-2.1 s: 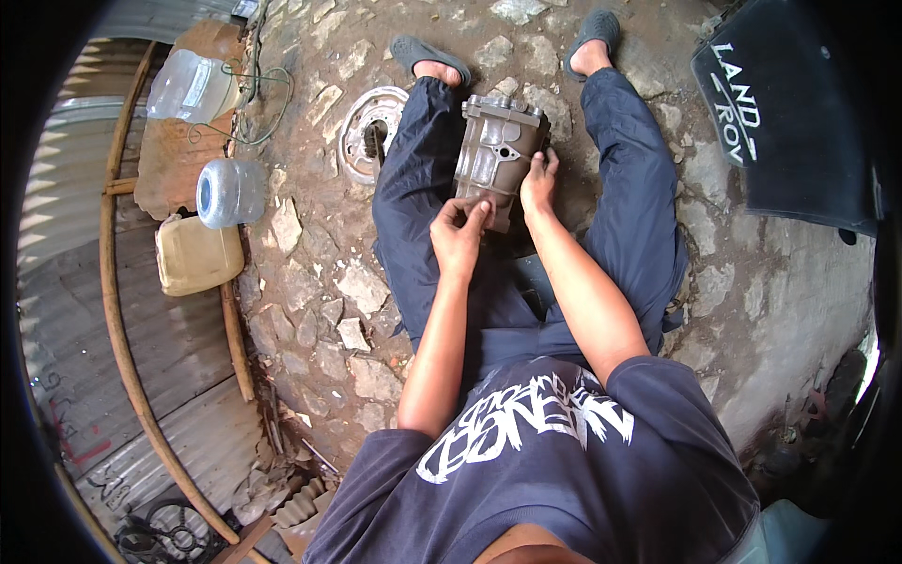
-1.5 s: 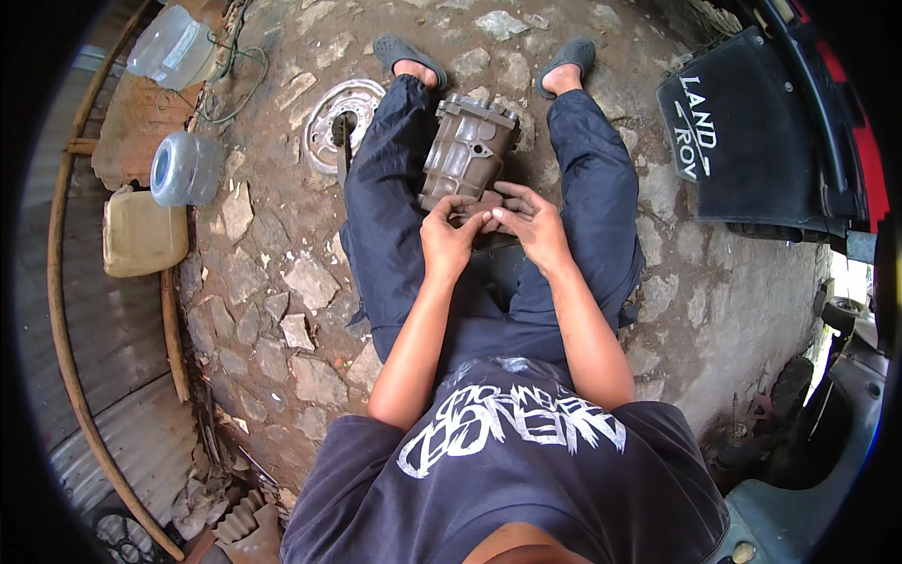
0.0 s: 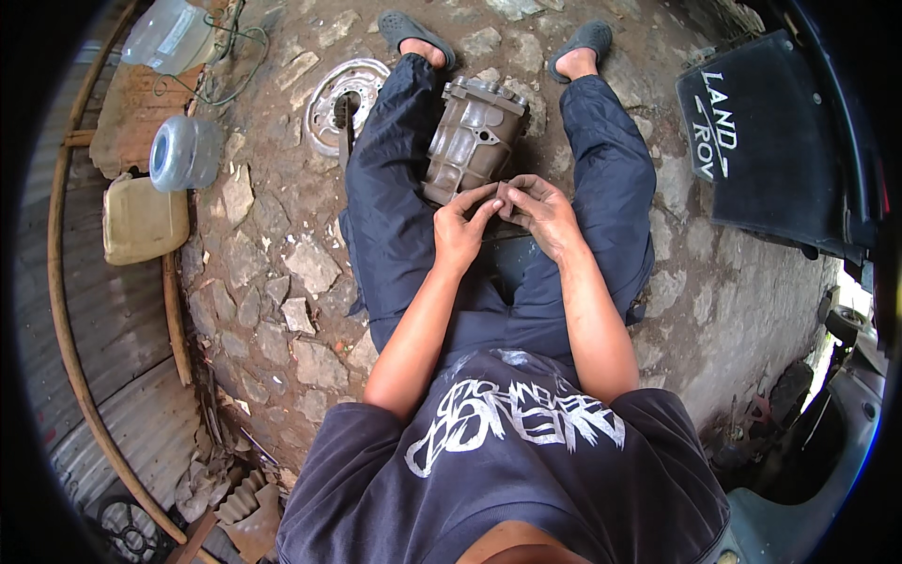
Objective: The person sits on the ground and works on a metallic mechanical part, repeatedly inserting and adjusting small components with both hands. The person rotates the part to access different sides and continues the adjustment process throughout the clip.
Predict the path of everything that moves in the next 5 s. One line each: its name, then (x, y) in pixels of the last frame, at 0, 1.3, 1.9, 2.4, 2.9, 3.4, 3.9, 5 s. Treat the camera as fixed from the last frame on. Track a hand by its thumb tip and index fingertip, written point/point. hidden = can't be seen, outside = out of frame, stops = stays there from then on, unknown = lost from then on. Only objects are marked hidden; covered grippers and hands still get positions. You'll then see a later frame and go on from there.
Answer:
cast metal housing: (475, 141) (477, 133) (480, 127) stops
small piece of brown sandpaper: (503, 199) (532, 170) (503, 143) (505, 133) stops
left hand: (496, 202)/(489, 184) (467, 175)/(456, 169) (459, 133)/(442, 132) (450, 129)/(439, 133) (445, 132)/(440, 137) (445, 131)/(438, 135) (451, 128)/(448, 133) (456, 124)/(448, 123)
right hand: (511, 189)/(510, 185) (524, 163)/(524, 161) (493, 141)/(501, 133) (492, 132)/(498, 126) (488, 132)/(495, 126) (487, 132)/(497, 123) (484, 131)/(493, 122) (489, 131)/(500, 123)

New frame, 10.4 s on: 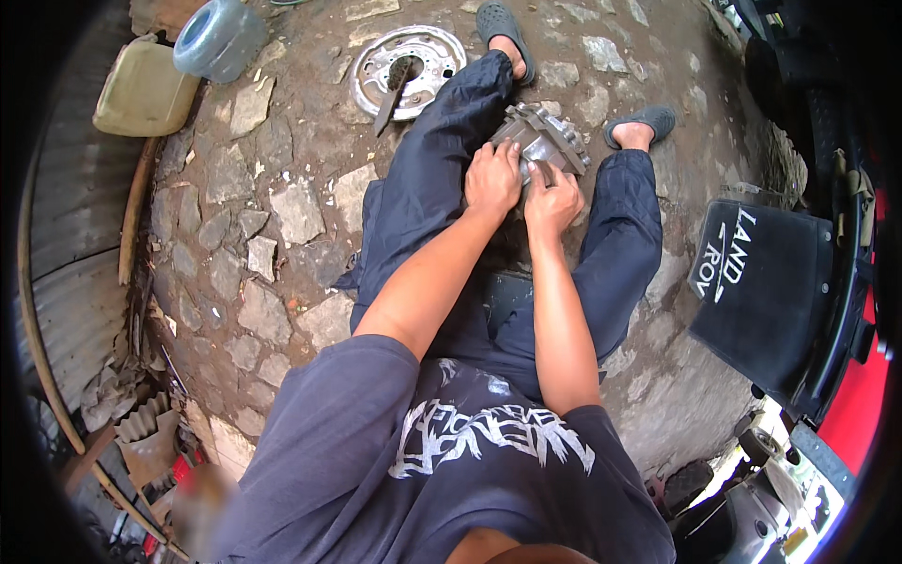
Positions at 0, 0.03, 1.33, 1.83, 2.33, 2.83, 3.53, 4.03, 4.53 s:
cast metal housing: (536, 152) (535, 154) (532, 152) (533, 154) (534, 154) (528, 154) (534, 155) (527, 153) (518, 159)
left hand: (513, 147)/(506, 145) (512, 146)/(505, 144) (511, 139)/(504, 138) (511, 142)/(505, 137) (509, 143)/(502, 140) (504, 145)/(498, 142) (505, 141)/(497, 140) (496, 142)/(495, 139) (492, 138)/(494, 132)

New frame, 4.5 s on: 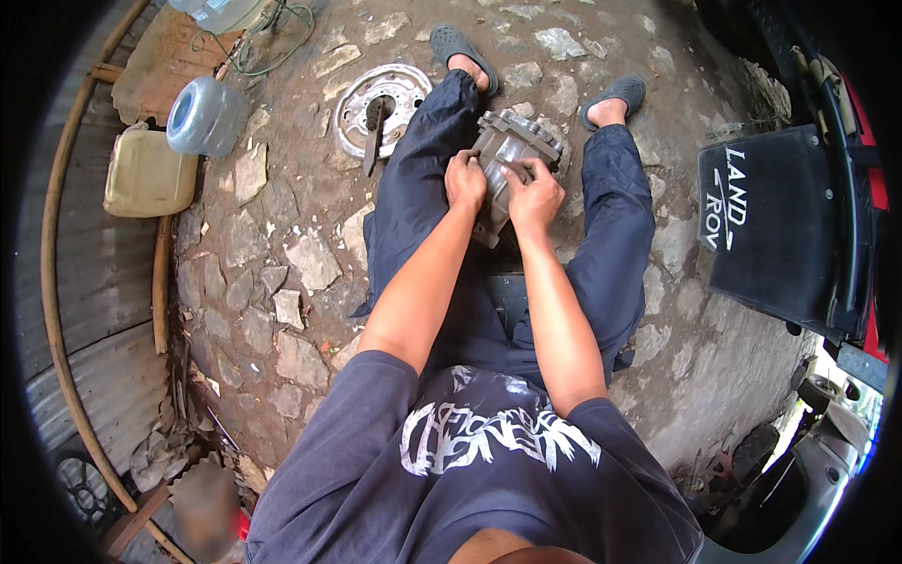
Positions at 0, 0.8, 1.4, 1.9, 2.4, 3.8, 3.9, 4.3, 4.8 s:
small piece of brown sandpaper: (517, 171) (497, 172) (483, 173) (484, 177) (491, 171) (490, 185) stops
left hand: (475, 156)/(476, 150) (473, 181)/(471, 171) (491, 179)/(483, 174) (496, 180)/(487, 170) (501, 177)/(494, 165) (495, 187)/(495, 177) (490, 191)/(491, 182) (493, 192)/(495, 181) (489, 186)/(490, 176)
right hand: (508, 170)/(524, 166) (530, 199)/(543, 176) (556, 140)/(567, 137) (547, 122)/(541, 134) stops

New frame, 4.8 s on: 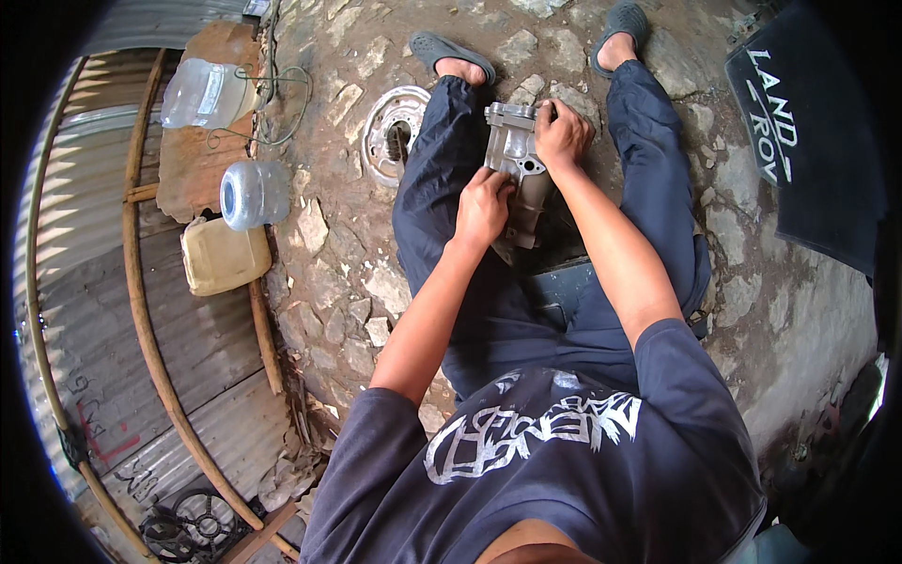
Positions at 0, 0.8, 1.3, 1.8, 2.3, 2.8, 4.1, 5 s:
left hand: (508, 185)/(506, 174) (510, 186)/(508, 176) (506, 188)/(505, 180) (509, 178)/(506, 167) (507, 183)/(504, 173) (506, 196)/(504, 184) (492, 173)/(481, 178) (489, 175)/(477, 180)

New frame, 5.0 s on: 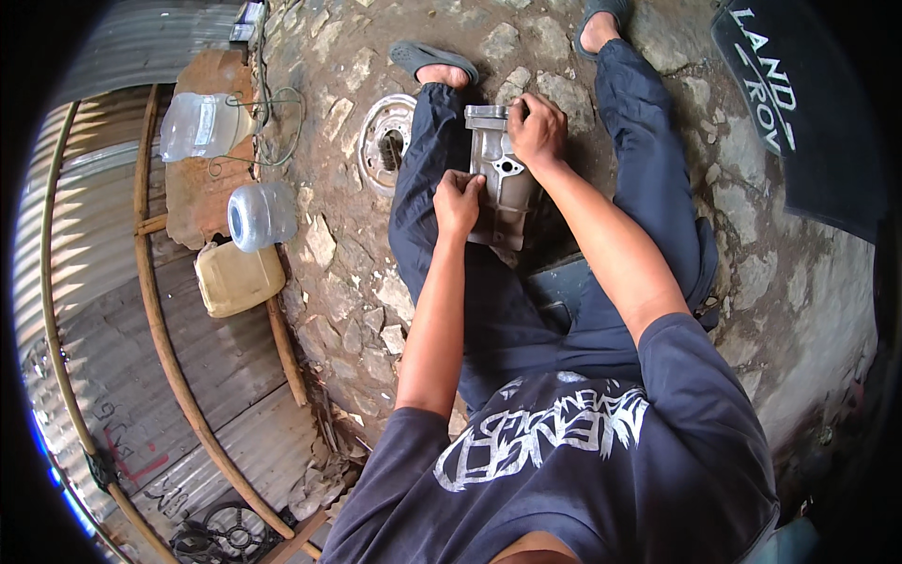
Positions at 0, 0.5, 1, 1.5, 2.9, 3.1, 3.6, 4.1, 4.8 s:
left hand: (482, 174)/(471, 181) (478, 166)/(473, 172) (487, 148)/(477, 153) (487, 137)/(476, 140) (482, 143)/(478, 153) (486, 151)/(484, 161) (493, 143)/(488, 150) (491, 143)/(484, 150) (506, 151)/(496, 155)

